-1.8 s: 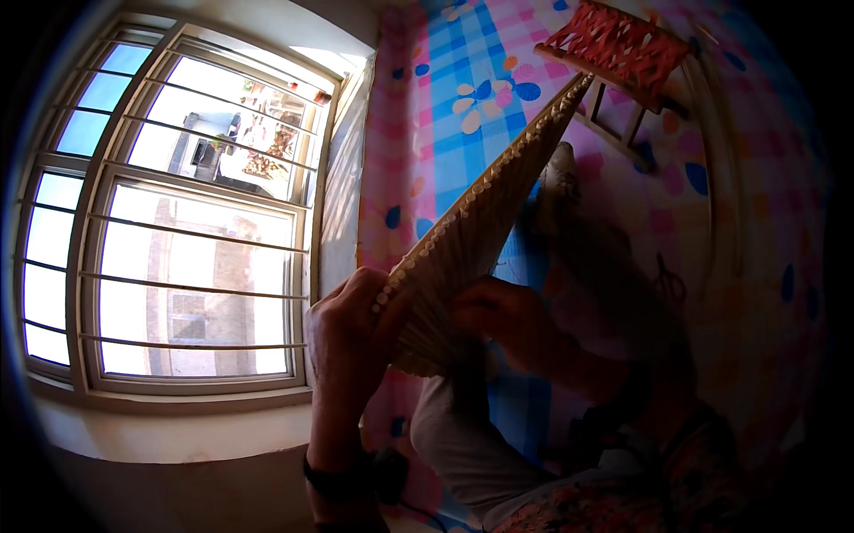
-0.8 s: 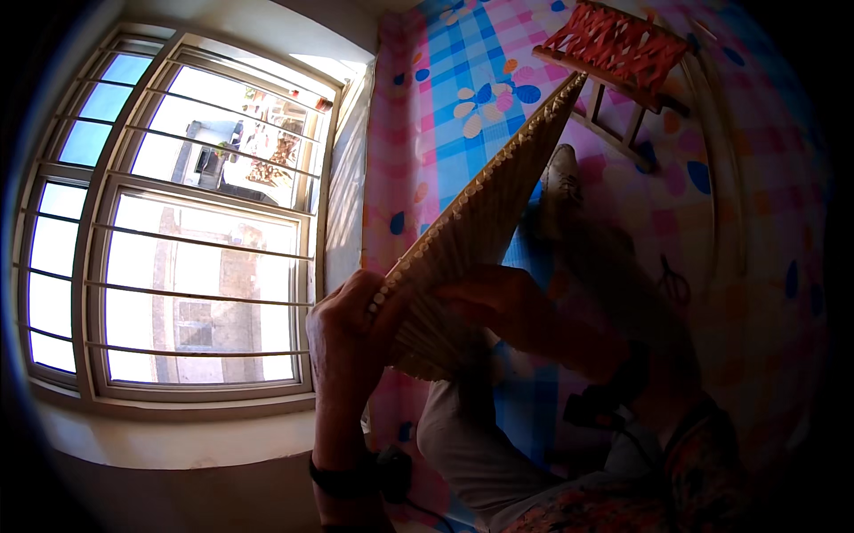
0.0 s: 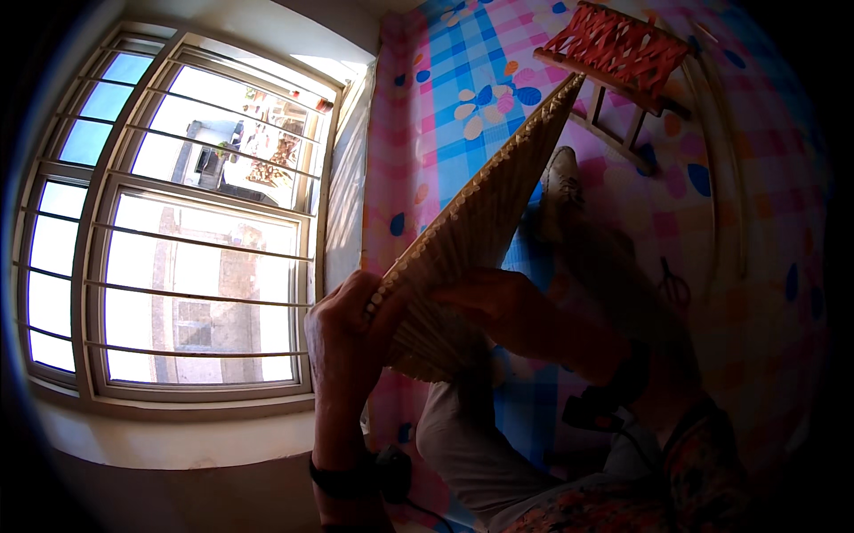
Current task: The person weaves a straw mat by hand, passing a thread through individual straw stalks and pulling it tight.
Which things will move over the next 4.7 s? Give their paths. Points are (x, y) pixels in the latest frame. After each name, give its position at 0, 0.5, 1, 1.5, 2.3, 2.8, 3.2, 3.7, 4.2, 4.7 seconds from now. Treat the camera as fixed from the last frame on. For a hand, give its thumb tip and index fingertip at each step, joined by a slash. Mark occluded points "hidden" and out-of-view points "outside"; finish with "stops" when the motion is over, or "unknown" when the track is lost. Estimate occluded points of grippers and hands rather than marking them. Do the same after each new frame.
woven straw mat: (464, 243) (474, 242) (554, 298) (542, 375) (529, 384) (526, 391) (525, 391) (530, 388) (529, 387) (531, 373)
left hand: (398, 294)/(383, 295) (414, 295)/(398, 297) (534, 400)/(525, 391) (521, 486)/(520, 478) (522, 492)/(517, 481) (521, 491)/(514, 479) (521, 487)/(516, 475) (530, 489)/(525, 477) (531, 487)/(526, 473) (538, 482)/(536, 471)
right hand: (457, 312)/(432, 295) (464, 320)/(441, 304) (556, 395)/(545, 381) (562, 470)/(556, 461) (571, 469)/(558, 461) (573, 467)/(558, 458) (576, 462)/(557, 452) (581, 459)/(559, 447) (570, 460)/(554, 442) (593, 458)/(582, 447)

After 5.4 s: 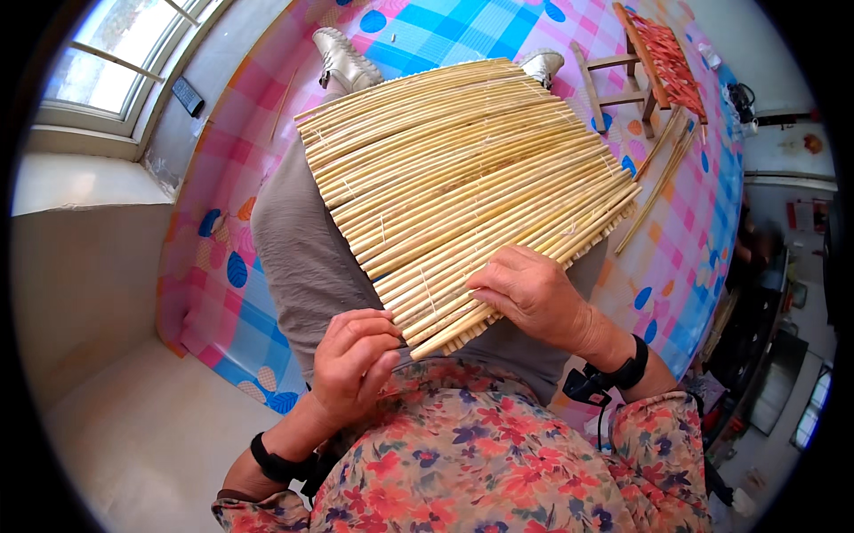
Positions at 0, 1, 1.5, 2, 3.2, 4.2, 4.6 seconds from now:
woven straw mat: (460, 189) (437, 187) (434, 181) (431, 186) (454, 146) (526, 185) (533, 218)
white thread with needle: (472, 289) (467, 209) (480, 201) (473, 202) (482, 219) (583, 282) (545, 289)
left hand: (398, 353)/(398, 340) (437, 296)/(438, 271) (433, 288)/(439, 268) (439, 285)/(441, 258) (364, 253)/(378, 222) (487, 299)/(480, 286) (522, 344)/(512, 312)
right hand: (479, 293)/(479, 286) (472, 190)/(461, 205) (468, 272)/(455, 256) (476, 258)/(468, 242) (557, 164)/(565, 161) (644, 282)/(630, 284) (539, 280)/(518, 269)

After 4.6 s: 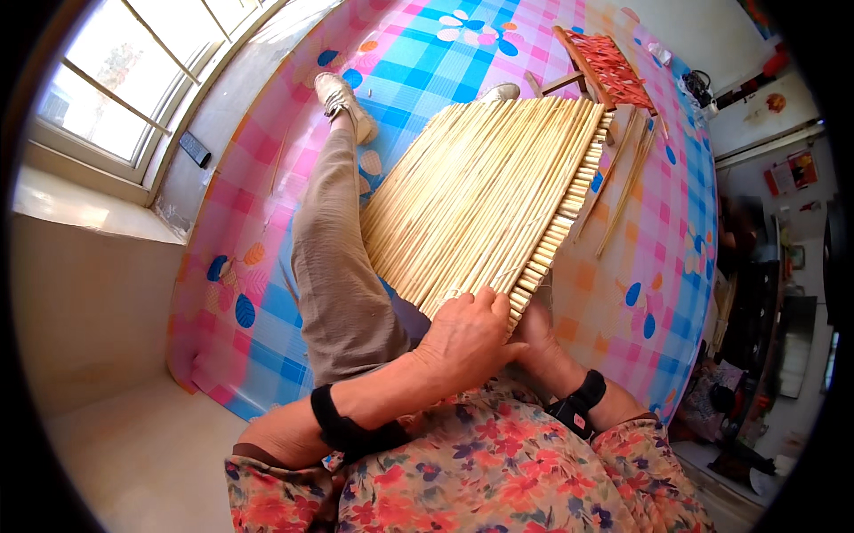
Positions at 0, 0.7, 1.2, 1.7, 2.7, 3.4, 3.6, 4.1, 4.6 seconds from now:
white thread with needle: (524, 288) (454, 307) (433, 318) (437, 302) (474, 316) (585, 311) (578, 301) (600, 306) (597, 304)
left hand: (507, 334)/(493, 305) (453, 309)/(450, 297) (419, 320)/(422, 326) (427, 294)/(433, 298) (468, 299)/(487, 287) (479, 323)/(495, 311) (472, 321)/(487, 309) (468, 326)/(486, 319) (510, 311)/(533, 294)
right hand: (517, 280)/(498, 275) (505, 291)/(494, 283) (499, 289)/(483, 281) (476, 297)/(466, 287) (536, 333)/(529, 327) (640, 283)/(632, 283) (645, 274)/(638, 271) (673, 269)/(667, 266) (660, 265)/(654, 263)

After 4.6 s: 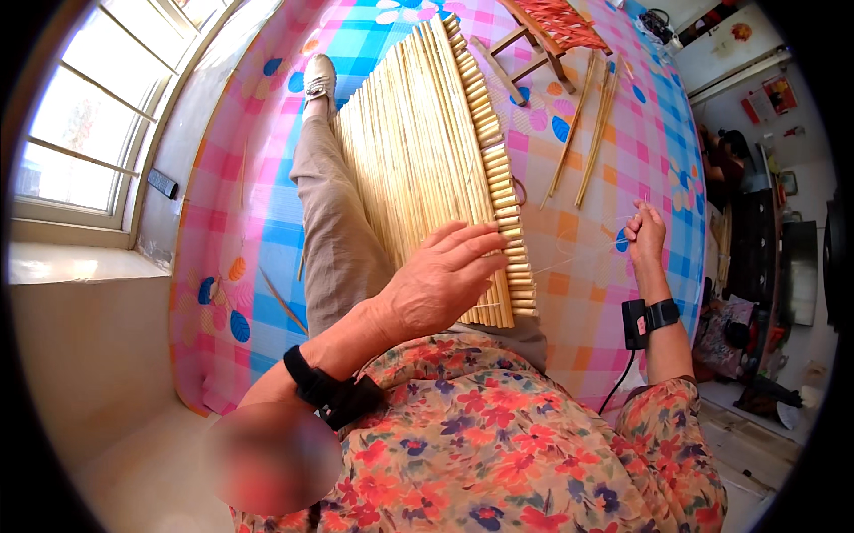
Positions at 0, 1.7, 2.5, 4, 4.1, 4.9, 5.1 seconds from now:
woven straw mat: (430, 171) (408, 168) (386, 133) (328, 147) stops
white thread with needle: (584, 253) hidden (399, 239) (427, 205) (427, 205) (406, 207) (415, 211)
left hand: (480, 275)/(499, 252) (468, 342)/(454, 267) (388, 278)/(350, 231) (261, 264)/(245, 234) (261, 264)/(245, 233) (228, 267)/(243, 266) (245, 268)/(244, 271)
right hand: (642, 202)/(636, 201) (509, 243)/(500, 249) (429, 215)/(402, 224) (255, 217)/(266, 252) (256, 219)/(268, 253) (216, 236)/(237, 264) (219, 239)/(242, 269)

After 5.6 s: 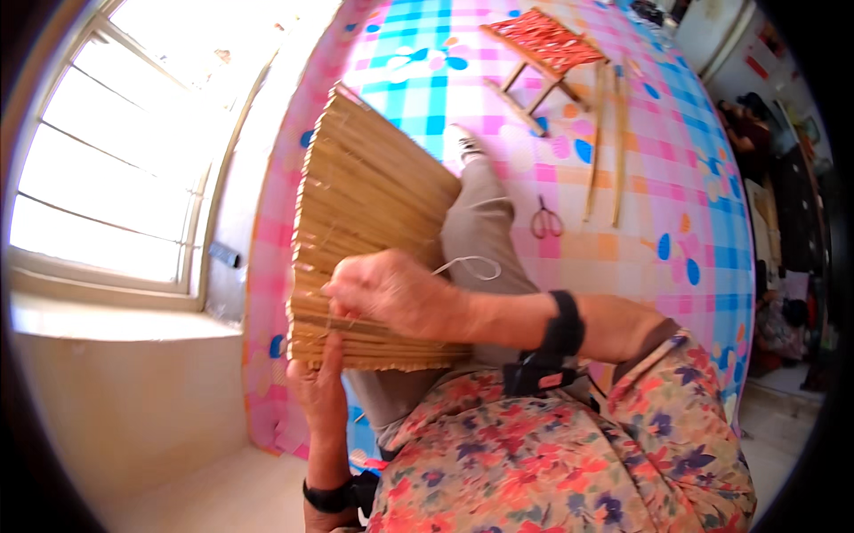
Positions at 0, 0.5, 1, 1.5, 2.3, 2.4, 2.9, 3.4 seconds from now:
woven straw mat: (371, 227) (357, 256) (359, 251) (365, 247) (362, 243) stops
white thread with needle: (451, 265) (389, 315) (438, 272) (436, 278) (442, 266) stops
left hand: (335, 335)/(331, 321) (327, 352)/(330, 350) (326, 348)/(327, 347) (295, 351)/(319, 347) (324, 332)/(325, 329) stops
right hand: (331, 292)/(343, 308) (403, 276)/(399, 272) (378, 349)/(371, 340) (374, 383)/(368, 382) (386, 339)/(378, 328) (384, 346)/(374, 334) (396, 341)/(386, 338) (399, 341)/(389, 338)

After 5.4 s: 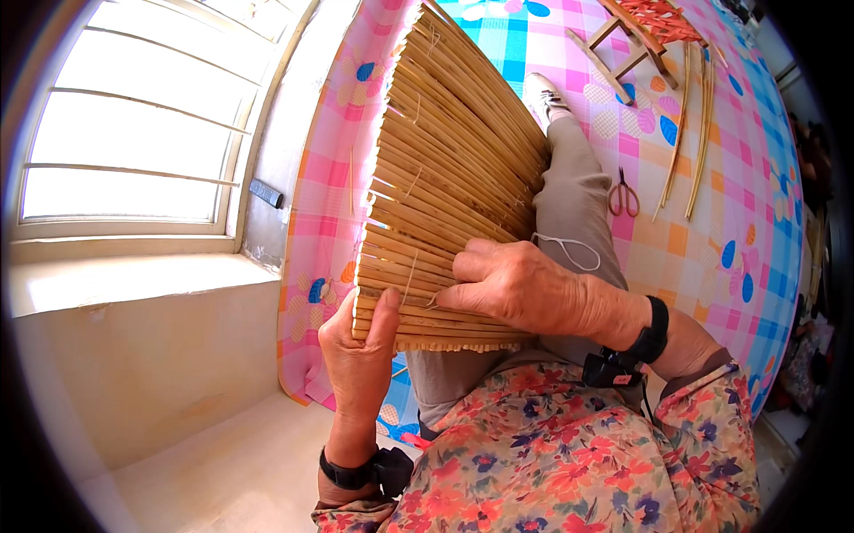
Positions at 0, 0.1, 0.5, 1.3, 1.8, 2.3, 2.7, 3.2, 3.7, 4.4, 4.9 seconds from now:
woven straw mat: hidden (446, 191) (454, 191) (456, 201) (454, 204) (459, 200) (462, 199) (461, 199) (464, 200) (568, 222) (607, 228)
white thread with needle: (550, 241) (549, 242) (541, 242) (528, 247) (525, 249) (527, 248) (527, 246) (528, 245) (527, 247) hidden hidden
right hand: (472, 304)/(457, 300) (469, 309)/(458, 304) (476, 330)/(474, 323) (519, 323)/(513, 312) (530, 314)/(523, 308) (532, 325)/(525, 316) (531, 323)/(517, 314) (523, 333)/(516, 316) (517, 323)/(510, 315) (632, 181)/(585, 183) (648, 256)/(621, 238)

